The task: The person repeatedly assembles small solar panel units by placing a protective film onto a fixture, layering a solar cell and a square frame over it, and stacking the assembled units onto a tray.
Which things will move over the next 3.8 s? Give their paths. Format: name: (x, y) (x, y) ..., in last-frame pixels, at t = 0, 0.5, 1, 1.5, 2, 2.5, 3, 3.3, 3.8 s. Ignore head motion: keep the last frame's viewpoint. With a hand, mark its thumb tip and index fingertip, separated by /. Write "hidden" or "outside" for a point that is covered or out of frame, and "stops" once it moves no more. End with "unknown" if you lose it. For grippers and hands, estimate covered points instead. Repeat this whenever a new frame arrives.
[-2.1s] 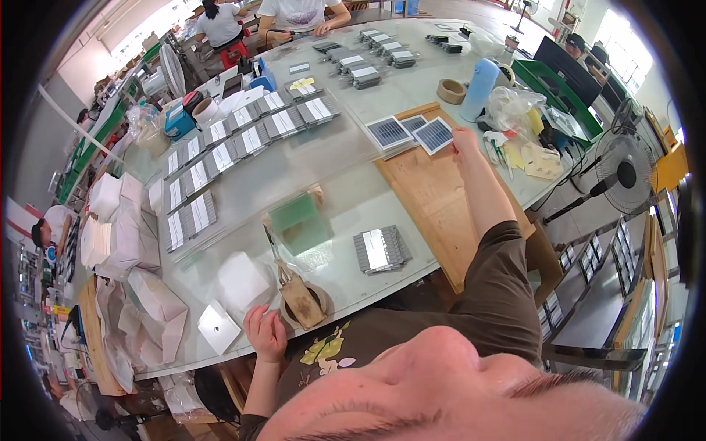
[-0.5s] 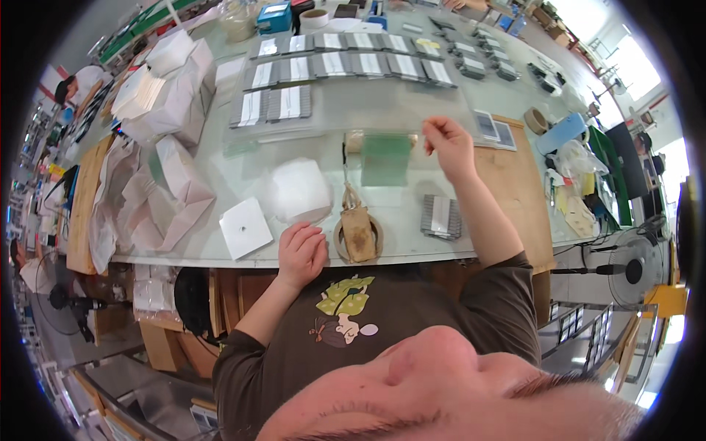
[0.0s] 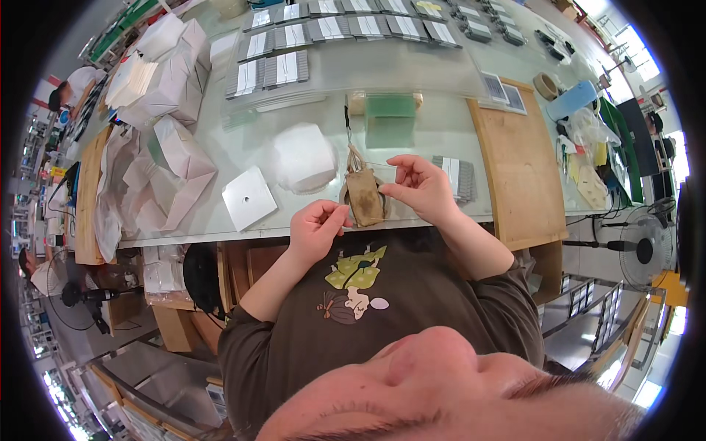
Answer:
translucent protective film: hidden hidden hidden (303, 156) (303, 158) (280, 167) (370, 195) stops
left hand: (342, 210)/(345, 212) (338, 215)/(342, 221) (318, 195)/(320, 190) (274, 169)/(270, 164) (273, 172)/(271, 170) (259, 167)/(263, 161) (345, 192)/(341, 193) stops
right hand: (389, 182)/(389, 170) (411, 174)/(398, 175) (400, 200)/(398, 197) (390, 209)/(392, 189) (393, 210)/(392, 191) (410, 194)/(404, 180) (391, 196)/(396, 176) (388, 202)/(394, 180) (387, 205)/(393, 183)

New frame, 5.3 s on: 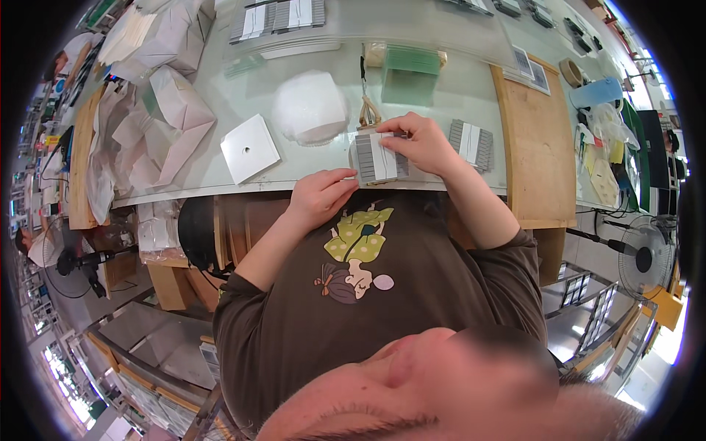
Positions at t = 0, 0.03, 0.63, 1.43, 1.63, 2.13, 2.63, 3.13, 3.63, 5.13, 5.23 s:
white square backing with hole: (250, 149) (250, 149) (250, 149) (250, 149) (250, 149) (250, 149) (212, 139) (368, 141) (374, 152) hidden hidden
left hand: (352, 189)/(354, 183) (351, 189)/(354, 183) (350, 188)/(357, 181) (352, 189)/(359, 182) (351, 188)/(358, 181) (287, 175)/(276, 161) (219, 159)/(217, 159) (347, 149)/(340, 136) (361, 163)/(346, 175) (355, 139)/(343, 128) (345, 144)/(334, 136)
right hand: (385, 144)/(382, 132) (383, 143)/(380, 131) (378, 141)/(375, 129) (409, 135)/(400, 127) (408, 134)/(399, 127) (427, 139)/(420, 133) (429, 141)/(421, 134) (392, 152)/(387, 144) (396, 162)/(400, 140) (404, 168)/(409, 149) (411, 165)/(413, 148)

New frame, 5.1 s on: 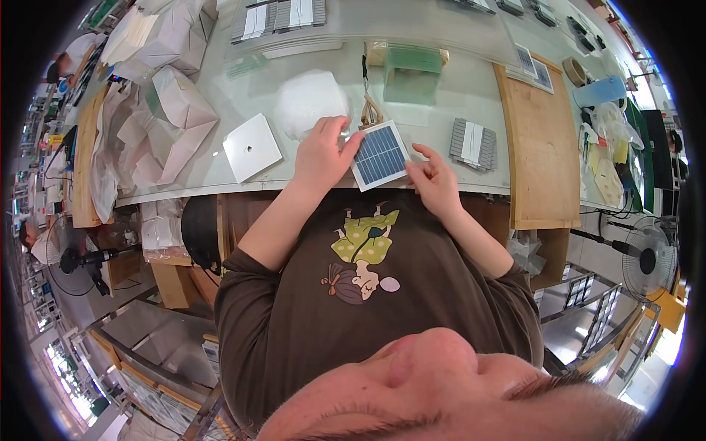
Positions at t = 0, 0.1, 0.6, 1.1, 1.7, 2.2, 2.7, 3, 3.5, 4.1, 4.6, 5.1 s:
solar cell with gray back and blue face: (378, 155) (378, 156) (378, 154) (376, 152) (482, 126) (539, 76) stops
clear glass pane: hidden hidden hidden hidden hidden hidden hidden (420, 58) (423, 58) (381, 154) hidden hidden
translucent protective film: hidden hidden hidden hidden hidden hidden (320, 95) (320, 95) (316, 99) (294, 97) (366, 131) (380, 152)
left hand: (359, 138)/(347, 127) (349, 143)/(338, 135) (338, 178)/(355, 165) (338, 176)/(355, 162) (330, 147)/(338, 134) (314, 126)/(313, 120) (318, 122)/(316, 119) (320, 122)/(318, 121) (317, 120)/(313, 120) (275, 111)/(282, 106) (339, 129)/(360, 122) (368, 150)/(357, 136)
right hand: (408, 168)/(413, 148) (415, 164)/(417, 148) (407, 158)/(411, 143) (405, 156)/(412, 149) (507, 137)/(504, 135) (558, 87)/(553, 89) (516, 79)/(521, 74) (428, 87)/(434, 68) (459, 45)/(453, 40) (414, 154)/(418, 134) (387, 134)/(386, 115) (404, 155)/(410, 136)

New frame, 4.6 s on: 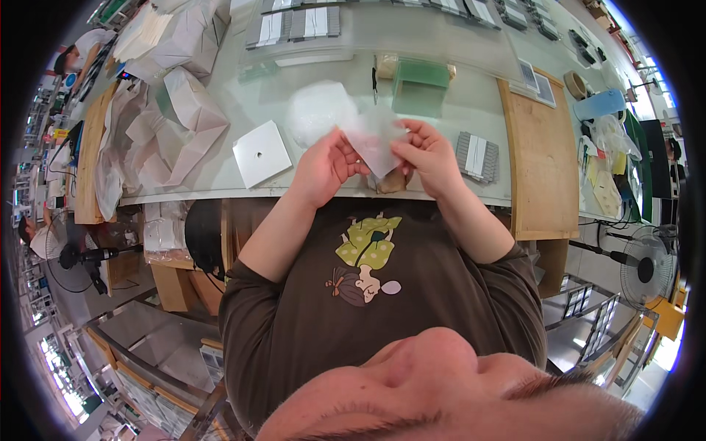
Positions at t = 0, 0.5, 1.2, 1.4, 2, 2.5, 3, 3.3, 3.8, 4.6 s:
translucent protective film: (374, 141) (386, 162) (387, 165) (387, 166) (385, 166) (385, 166) (385, 166) hidden hidden hidden
solar cell with gray back and blue face: (477, 157) (477, 157) (477, 157) (477, 157) (474, 156) (475, 155) (465, 135) (392, 168) stops
left hand: (347, 138)/(368, 133) (374, 160)/(364, 146) unknown
right hand: (394, 145)/(393, 126) (409, 166)/(415, 147) unknown

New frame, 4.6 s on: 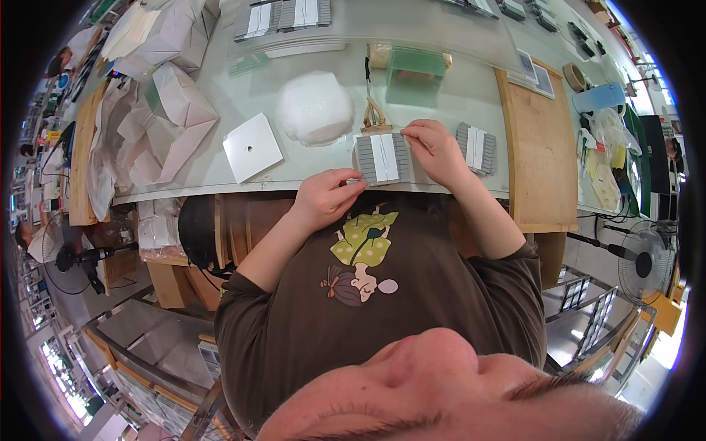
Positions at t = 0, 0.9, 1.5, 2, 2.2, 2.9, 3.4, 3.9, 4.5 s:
white square backing with hole: (253, 148) (253, 148) (253, 145) (346, 138) (383, 141) (380, 157) (380, 156) hidden hidden
left hand: (357, 190)/(362, 185) (353, 194)/(361, 188) (245, 175)/(240, 156) (338, 178)/(342, 172) (359, 147)/(346, 138) (368, 168)/(348, 178) (355, 175)/(364, 164) (361, 145)/(346, 131) (359, 181)/(360, 187)
right hand: (412, 140)/(406, 133) (420, 136)/(411, 127) (428, 138)/(422, 130) (398, 162)/(390, 149) (408, 154)/(404, 149) (402, 167)/(408, 146) (416, 180)/(405, 167) (405, 172)/(410, 151) (420, 168)/(416, 152)

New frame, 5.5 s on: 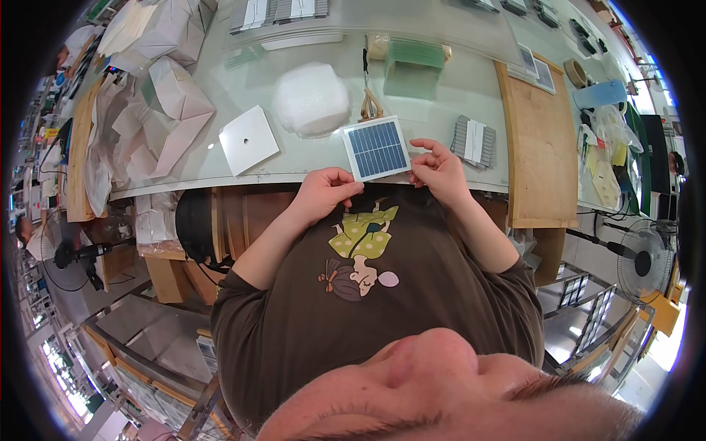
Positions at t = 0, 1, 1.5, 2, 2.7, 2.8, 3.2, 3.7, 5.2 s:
solar cell with gray back and blue face: (377, 150) (377, 149) (381, 148) (483, 133) (554, 80) stops
left hand: (358, 186)/(357, 188) (354, 162)/(352, 179) (359, 161)/(354, 181) (327, 148)/(320, 153) (321, 148)/(321, 141) (325, 146)/(324, 139) (369, 178)/(381, 158) outside outside
right hand: (414, 166)/(411, 145) (405, 159)/(411, 146) (402, 153)/(410, 149) (499, 143)/(496, 145) (552, 94)/(553, 97) (552, 104)/(552, 105) (627, 168)/(624, 154) unknown

